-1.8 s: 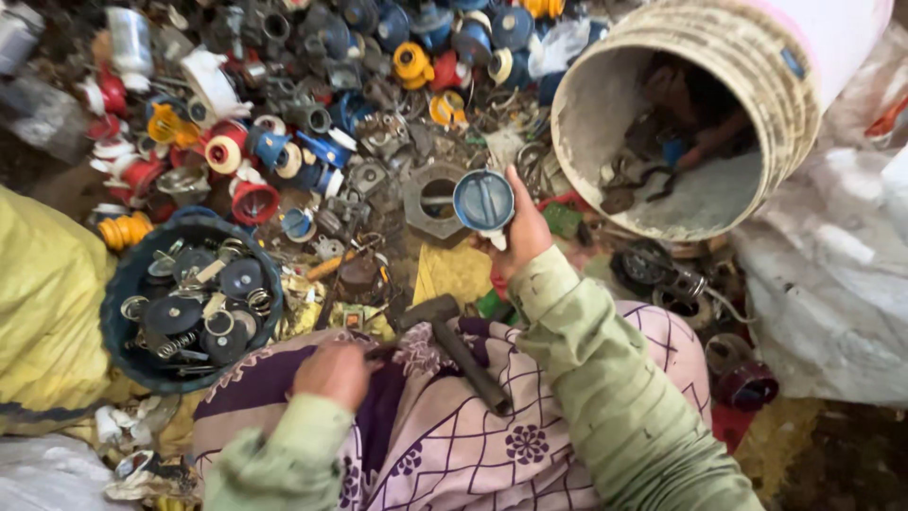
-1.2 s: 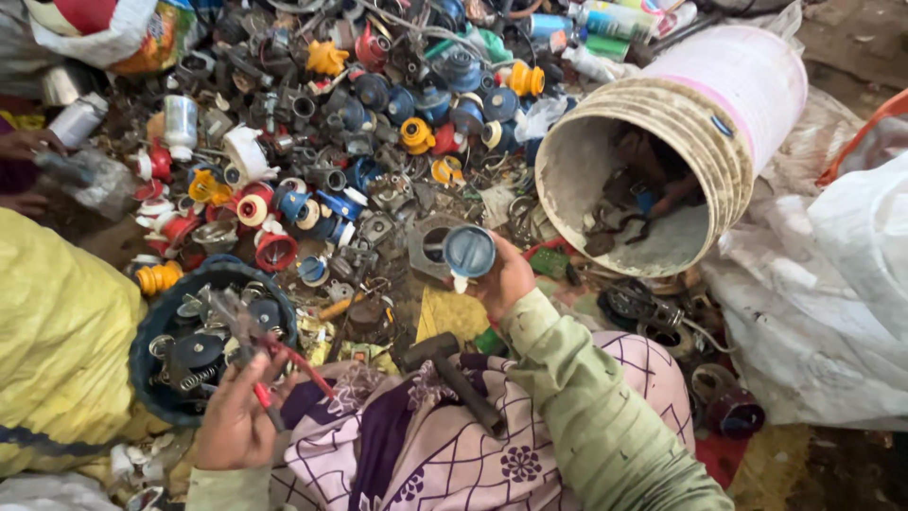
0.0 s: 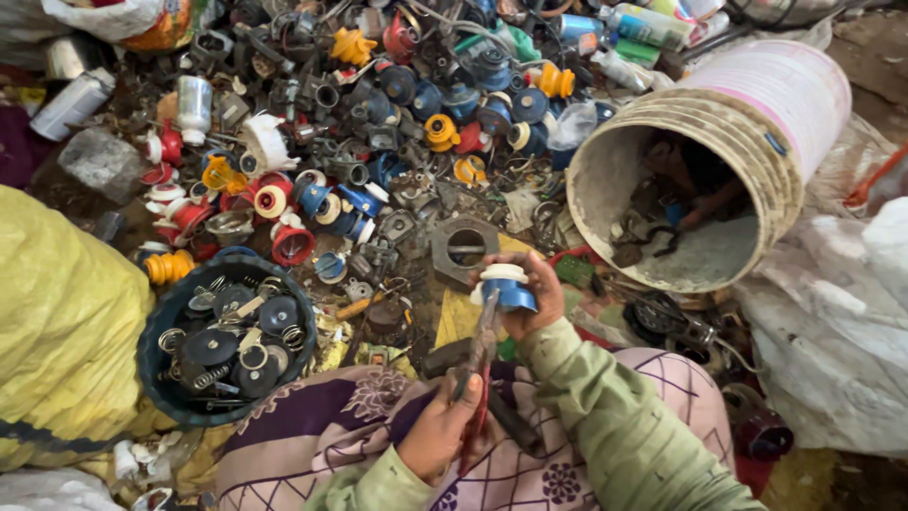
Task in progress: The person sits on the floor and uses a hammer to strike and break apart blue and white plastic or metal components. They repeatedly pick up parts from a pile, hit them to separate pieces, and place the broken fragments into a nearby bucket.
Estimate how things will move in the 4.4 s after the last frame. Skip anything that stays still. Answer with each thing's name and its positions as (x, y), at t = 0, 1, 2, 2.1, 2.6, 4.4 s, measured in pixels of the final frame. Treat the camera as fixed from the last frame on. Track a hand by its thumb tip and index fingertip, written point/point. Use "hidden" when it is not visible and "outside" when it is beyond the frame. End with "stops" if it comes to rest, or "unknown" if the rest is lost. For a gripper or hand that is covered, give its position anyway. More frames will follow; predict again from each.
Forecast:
blue and white cup-shaped valve part: (505, 290) (467, 270) (472, 255) (473, 256) hidden hidden
dark metal hammer: (497, 403) (515, 395) (532, 221) (548, 188) (475, 277) (496, 341)
red-handled pliers: (478, 362) (441, 316) (448, 291) (449, 290) hidden (390, 374)
left hand: (475, 385)/(490, 392) (455, 345)/(426, 345) (437, 319)/(428, 313) (436, 316)/(428, 312) (397, 346)/(396, 349) (371, 378)/(374, 361)
right hand: (537, 253)/(503, 257) (481, 379)/(489, 381) (550, 290)/(579, 232) (541, 262)/(560, 244) (496, 308)/(528, 311) (551, 312)/(544, 300)

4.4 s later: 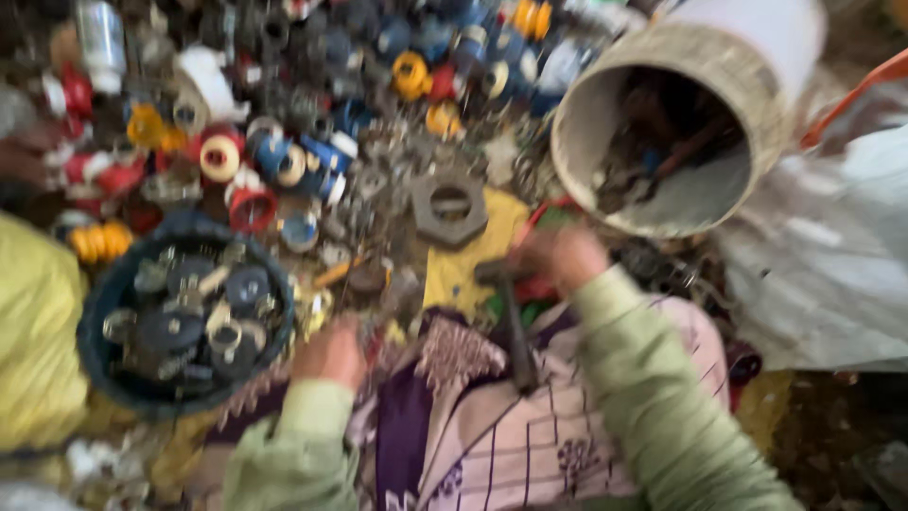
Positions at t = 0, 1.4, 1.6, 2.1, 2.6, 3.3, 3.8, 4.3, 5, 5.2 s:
red-handled pliers: (372, 338) (356, 354) (356, 354) (356, 354) hidden hidden hidden hidden hidden hidden
blue broken valve piece: hidden hidden hidden (420, 305) (375, 227) (366, 239) (371, 255) (375, 270) (383, 257) (349, 329)
left hand: (351, 343)/(352, 326) (553, 237)/(560, 229) (554, 248)/(562, 240) (415, 275)/(428, 286) (386, 220)/(379, 218) (373, 220)/(368, 216) (381, 287)/(383, 289) (373, 271)/(373, 267) (370, 235)/(376, 245) (338, 303)/(344, 315)
right hand: (532, 263)/(524, 251) (612, 145)/(600, 161) (593, 154)/(585, 165) (523, 196)/(536, 159) (683, 136)/(666, 125) (681, 141)/(664, 138) (592, 155)/(621, 135) (577, 161)/(602, 140) (523, 215)/(521, 186) (477, 253)/(456, 224)

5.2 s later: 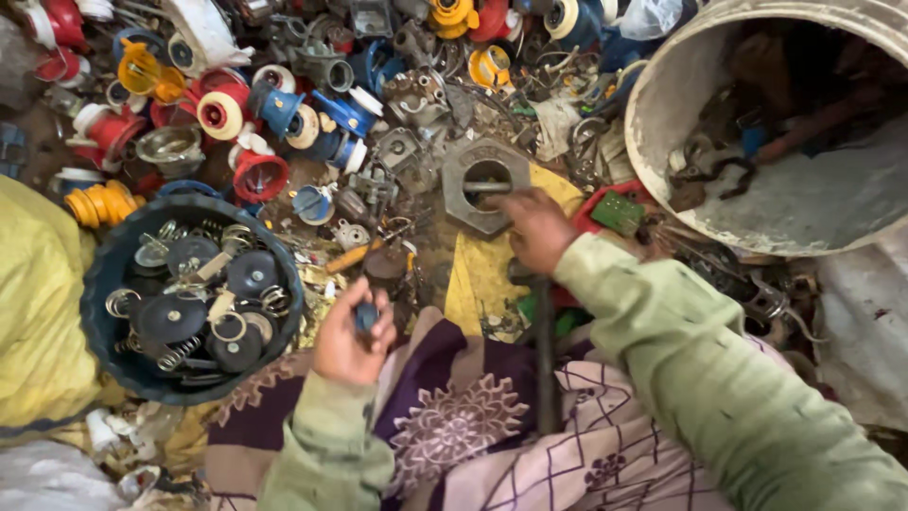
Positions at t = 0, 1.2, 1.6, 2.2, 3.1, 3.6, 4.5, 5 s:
large hexagonal metal nut: (485, 186) (500, 178) (500, 177) (503, 177) (505, 178) (501, 183) (518, 181) (518, 181)
blue broken valve piece: (366, 317) (404, 307) (410, 301) (411, 302) (412, 304) (413, 304) (384, 285) (379, 283)
left hand: (355, 286)/(362, 300) (408, 279)/(415, 288) (414, 279)/(422, 286) (417, 279)/(425, 288) (419, 280)/(426, 288) (419, 279)/(428, 287) (369, 259)/(386, 261) (363, 259)/(378, 258)
right hand: (516, 234)/(495, 199) (468, 201)/(492, 190) (462, 212)/(488, 191) (468, 210)/(491, 189) (464, 215)/(491, 185) (488, 190)/(508, 164) (450, 218)/(454, 215) (448, 228)/(458, 221)

